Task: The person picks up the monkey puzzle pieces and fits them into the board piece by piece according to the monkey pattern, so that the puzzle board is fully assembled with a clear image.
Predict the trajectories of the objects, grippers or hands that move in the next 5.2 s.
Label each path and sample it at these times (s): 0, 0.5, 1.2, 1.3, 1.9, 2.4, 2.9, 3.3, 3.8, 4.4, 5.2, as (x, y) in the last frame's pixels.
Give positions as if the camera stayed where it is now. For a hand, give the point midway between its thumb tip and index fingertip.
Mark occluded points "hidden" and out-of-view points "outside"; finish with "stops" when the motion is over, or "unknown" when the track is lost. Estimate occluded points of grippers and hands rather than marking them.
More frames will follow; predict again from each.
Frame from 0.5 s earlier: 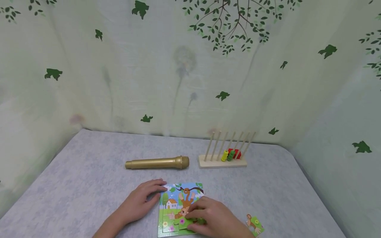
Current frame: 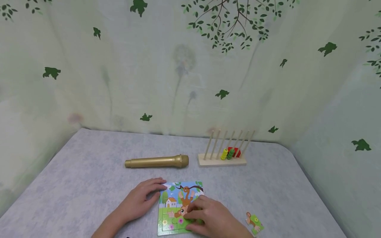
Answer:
green puzzle piece with yellow flower and monkey ear: (255, 223) (255, 223) (255, 223) (255, 223) (255, 223) (255, 223) (255, 223) (255, 222) (254, 220) (251, 217) (243, 214)
right hand: (179, 224) (179, 224) (195, 217) (201, 216) (221, 212) (233, 218) (241, 221) (246, 222) (244, 220) (240, 217) (235, 215)

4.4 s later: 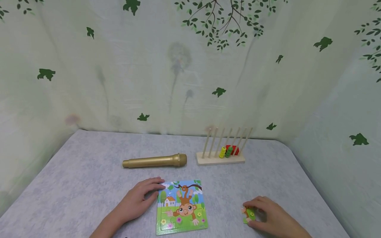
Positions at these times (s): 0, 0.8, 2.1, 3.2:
green puzzle piece with yellow flower and monkey ear: (249, 215) (241, 211) (219, 207) (201, 218)
right hand: (239, 215) (233, 213) (211, 209) (194, 220)

